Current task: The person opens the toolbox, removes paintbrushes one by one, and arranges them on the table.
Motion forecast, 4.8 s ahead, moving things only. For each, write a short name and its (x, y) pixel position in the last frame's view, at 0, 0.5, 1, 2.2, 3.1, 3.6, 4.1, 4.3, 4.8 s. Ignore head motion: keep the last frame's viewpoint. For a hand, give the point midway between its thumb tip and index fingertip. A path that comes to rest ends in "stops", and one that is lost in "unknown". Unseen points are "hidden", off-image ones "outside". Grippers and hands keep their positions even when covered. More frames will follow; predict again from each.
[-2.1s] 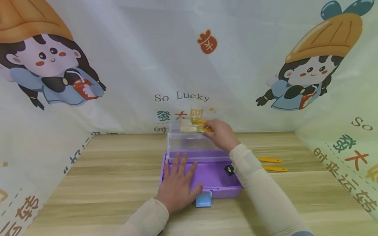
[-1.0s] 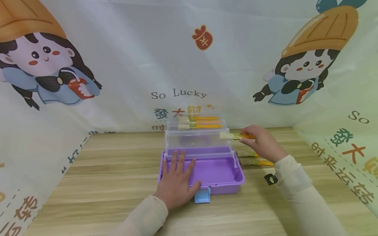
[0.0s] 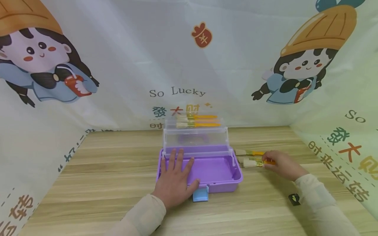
orange-handled paintbrush: (263, 163) (262, 170) (262, 171) hidden hidden hidden hidden hidden hidden
right hand: (252, 161) (249, 167) (249, 169) (202, 126) (191, 125) (191, 126) (191, 127) (190, 127) (190, 121)

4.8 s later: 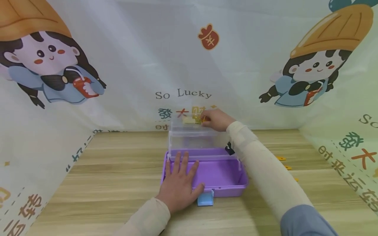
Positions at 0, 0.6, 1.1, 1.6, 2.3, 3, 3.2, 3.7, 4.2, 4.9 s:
orange-handled paintbrush: (203, 121) (205, 120) (222, 130) (249, 143) (274, 177) (275, 188) (274, 187) (279, 190) stops
right hand: (196, 123) (201, 119) (214, 130) (239, 141) (260, 174) (259, 184) (259, 184) (256, 165) (233, 142) (198, 120)

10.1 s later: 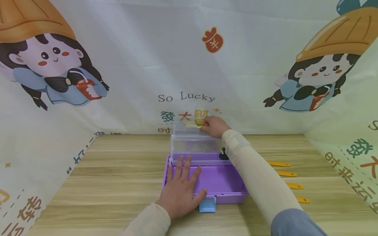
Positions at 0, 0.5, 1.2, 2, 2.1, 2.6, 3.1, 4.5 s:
orange-handled paintbrush: (205, 123) (205, 123) (205, 122) (207, 119) (208, 118) (213, 120) (234, 135) (283, 206)
right hand: (197, 128) (197, 129) (196, 126) (198, 120) (198, 119) (204, 121) (222, 135) (267, 201)

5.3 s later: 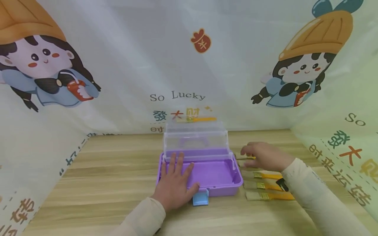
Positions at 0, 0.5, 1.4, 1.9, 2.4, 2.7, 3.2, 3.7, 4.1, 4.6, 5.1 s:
right hand: (233, 159) (209, 139) (192, 120) (188, 122) (189, 124) (189, 125) (189, 125) (189, 125) (190, 126) (188, 125) (189, 123)

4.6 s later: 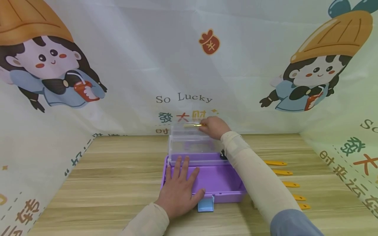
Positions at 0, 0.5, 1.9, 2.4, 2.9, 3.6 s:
orange-handled paintbrush: (203, 125) (204, 124) (221, 124) (245, 152) (272, 193) (284, 219)
right hand: (194, 127) (195, 125) (213, 126) (236, 153) (257, 191) (268, 214)

